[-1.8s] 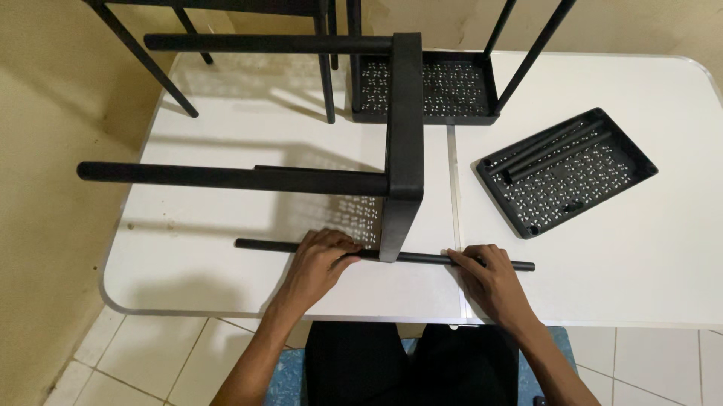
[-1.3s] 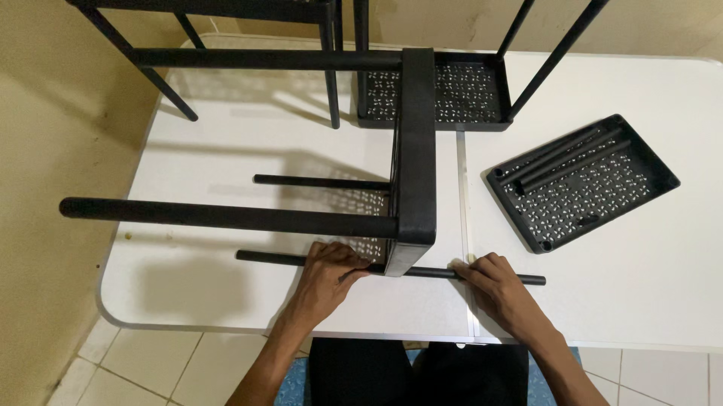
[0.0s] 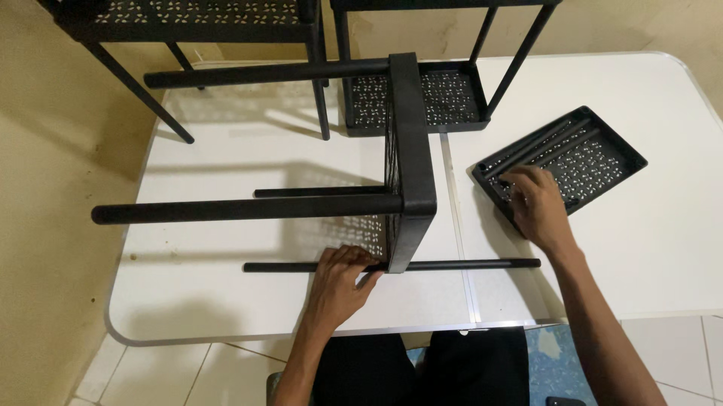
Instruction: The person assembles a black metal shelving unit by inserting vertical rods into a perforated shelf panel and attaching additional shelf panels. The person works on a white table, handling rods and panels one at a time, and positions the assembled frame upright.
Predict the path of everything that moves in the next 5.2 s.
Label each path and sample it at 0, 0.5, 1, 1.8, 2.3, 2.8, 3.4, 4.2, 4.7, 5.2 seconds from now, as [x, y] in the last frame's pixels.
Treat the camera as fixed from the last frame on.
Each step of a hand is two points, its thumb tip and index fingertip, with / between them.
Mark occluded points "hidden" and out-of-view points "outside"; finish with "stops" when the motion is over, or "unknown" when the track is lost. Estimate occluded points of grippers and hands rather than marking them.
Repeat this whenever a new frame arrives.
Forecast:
black shelf panel with attached legs: [409, 167] [405, 174] [393, 185] [396, 189] [397, 193] [408, 197] [416, 204] [420, 197] [418, 186] [420, 193]
black rod: [554, 155] [569, 173] [568, 213] [552, 203] [525, 205] [487, 213] [481, 214] stops
black perforated shelf tray: [560, 169] [560, 169] [560, 169] [564, 141] stops
left hand: [380, 274]/[376, 263] [379, 281]/[368, 267] [364, 283]/[358, 268] [363, 224]/[360, 200] [365, 226]/[363, 199] [374, 233]/[371, 205] [371, 231]/[379, 210] [380, 222]/[381, 218] [392, 219]/[382, 220] [390, 218]/[375, 215]
right hand: [515, 195]/[503, 179] [528, 194]/[516, 172] [502, 200]/[500, 179] [499, 175]/[506, 172] [485, 200]/[487, 187] [442, 226]/[430, 207] [439, 228]/[430, 218] [438, 231]/[434, 221] [429, 223]/[421, 212] [427, 228]/[417, 213]

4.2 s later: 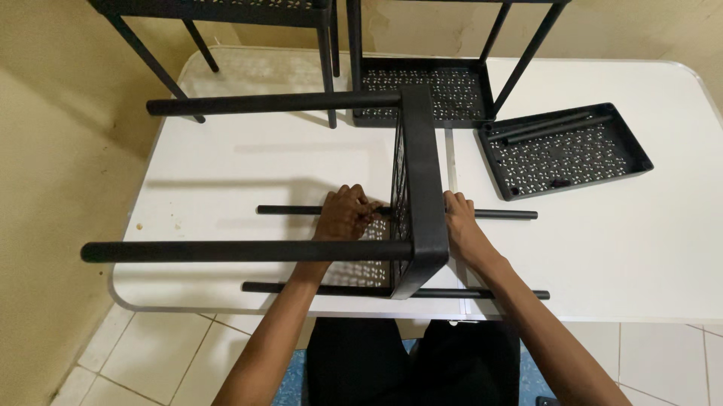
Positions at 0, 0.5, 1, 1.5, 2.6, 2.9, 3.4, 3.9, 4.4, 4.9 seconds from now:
black shelf panel with attached legs: [418, 194] [417, 182] [419, 190] [418, 199] [413, 208] [406, 210] [375, 220] [360, 250] [371, 220] [363, 204]
black rod: [480, 293] [480, 293] [480, 293] [480, 293] [477, 320] [473, 319] [446, 296] [425, 233] [438, 179] [430, 158]
black rod: [477, 213] [473, 206] [474, 211] [478, 222] [474, 226] [472, 228] [454, 205] [442, 143] [456, 107] [448, 101]
left hand: [377, 216]/[378, 212] [388, 214]/[379, 213] [387, 213]/[372, 208] [381, 219]/[381, 212] [353, 351]/[354, 330] [380, 331]/[357, 265] [385, 349]/[340, 270] [367, 374]/[323, 323] [384, 337]/[357, 302] [373, 313]/[352, 287]
right hand: [434, 229]/[431, 219] [425, 221]/[419, 209] [423, 225]/[414, 210] [444, 226]/[435, 215] [410, 314]/[414, 260] [395, 308]/[393, 298] [373, 311]/[359, 284] [361, 288]/[348, 267] [372, 272]/[362, 239] [382, 277]/[366, 252]

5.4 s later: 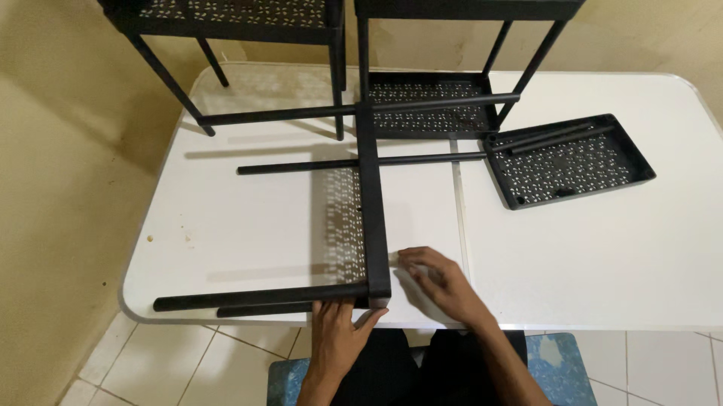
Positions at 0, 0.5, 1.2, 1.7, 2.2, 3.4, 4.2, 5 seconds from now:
black shelf panel with attached legs: [372, 206] [368, 202] [367, 201] [370, 200] [375, 195] [378, 193] stops
black rod: [445, 103] [432, 96] [431, 96] [431, 96] [435, 93] [440, 94] stops
black rod: [560, 140] [560, 140] [561, 143] [544, 168] [477, 274] [463, 277] [468, 275] [461, 272]
left hand: [385, 314]/[359, 286] [390, 305]/[363, 293] [388, 304]/[364, 297] [388, 303]/[362, 287] [372, 304]/[361, 292] [371, 301]/[361, 290] [366, 307]/[352, 300] [380, 302]/[365, 289]
right hand: [414, 273]/[399, 261] [525, 162]/[513, 137] [517, 173]/[510, 153] [511, 178]/[508, 160] [444, 288]/[425, 262] [422, 302]/[412, 286] [446, 300]/[429, 281] [407, 300]/[402, 285]

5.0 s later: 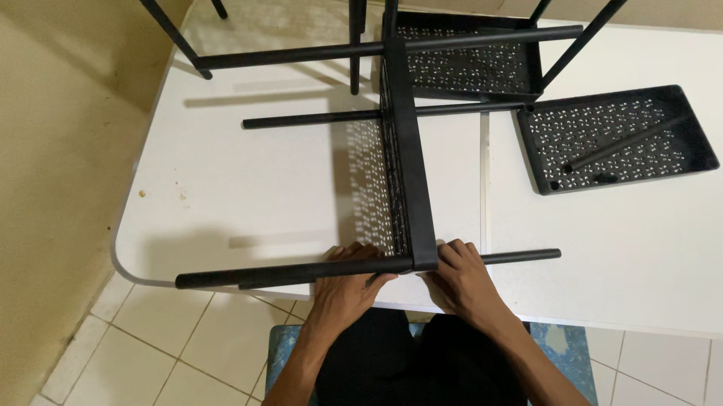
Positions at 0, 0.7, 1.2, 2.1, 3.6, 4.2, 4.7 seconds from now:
black shelf panel with attached legs: [407, 156] [412, 155] [408, 154] [413, 158] [387, 157] [390, 158] [420, 155]
black rod: [495, 258] [498, 255] [498, 256] [497, 256] [483, 255] [484, 256] [475, 255]
black rod: [626, 142] [626, 142] [626, 142] [626, 142] [646, 131] [607, 165] [535, 262]
left hand: [396, 277]/[381, 262] [384, 275]/[380, 261] [400, 273]/[386, 266] [380, 279]/[374, 266] [524, 264]/[522, 249] [523, 265]/[528, 254] [415, 288]/[415, 266]
right hand: [426, 278]/[422, 262] [454, 274]/[446, 253] [441, 277]/[437, 260] [435, 274]/[436, 265] [605, 162]/[597, 135] [569, 172]/[565, 153] [486, 269]/[470, 237]

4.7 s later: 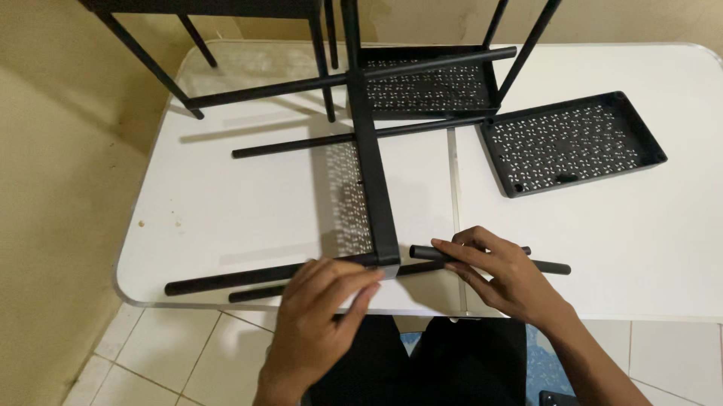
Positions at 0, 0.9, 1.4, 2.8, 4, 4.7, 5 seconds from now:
black shelf panel with attached legs: [372, 171] [361, 177] [362, 179] [345, 173] [353, 169] stops
black rod: [432, 126] [432, 126] [432, 126] [415, 131] [420, 126] stops
black rod: [458, 261] [458, 261] [458, 261] [440, 268] [447, 264] stops
black rod: [490, 261] [485, 240] [488, 244] [457, 248] [474, 243] stops
left hand: [378, 293]/[376, 272] [362, 274]/[362, 251] [359, 274]/[358, 253] [375, 282]/[355, 227] [369, 279]/[347, 238] [375, 306]/[342, 288] [436, 324]/[431, 295]
right hand: [449, 272]/[431, 243] [440, 257]/[414, 242] [429, 262]/[410, 245] [516, 257]/[516, 233] [495, 160]/[509, 179] [563, 181]/[571, 179] [557, 169]/[562, 172]

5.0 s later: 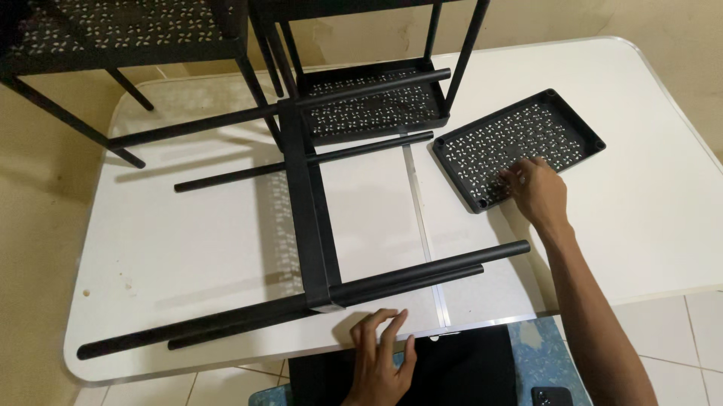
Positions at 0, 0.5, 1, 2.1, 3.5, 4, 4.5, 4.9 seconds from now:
black perforated shelf tray: [517, 150] [517, 150] [517, 150] [517, 150] [517, 150] [517, 150] [513, 146] [522, 171]
small black plastic clips: hidden [538, 210] [553, 218] [555, 221] [538, 220] [590, 217] [598, 197] [598, 197]
left hand: [412, 341]/[403, 312] [464, 285]/[458, 261] [470, 275]/[465, 260] [467, 279]/[457, 270] [465, 281]/[459, 265] [465, 279]/[457, 270] [463, 280]/[451, 273] [457, 283]/[444, 275]
right hand: [506, 170]/[511, 172] [530, 207]/[533, 215] [520, 217]/[527, 223] [534, 219]/[539, 221] [510, 245]/[515, 219] [566, 223]/[569, 215] [460, 221]/[473, 197] [491, 248]/[503, 243]

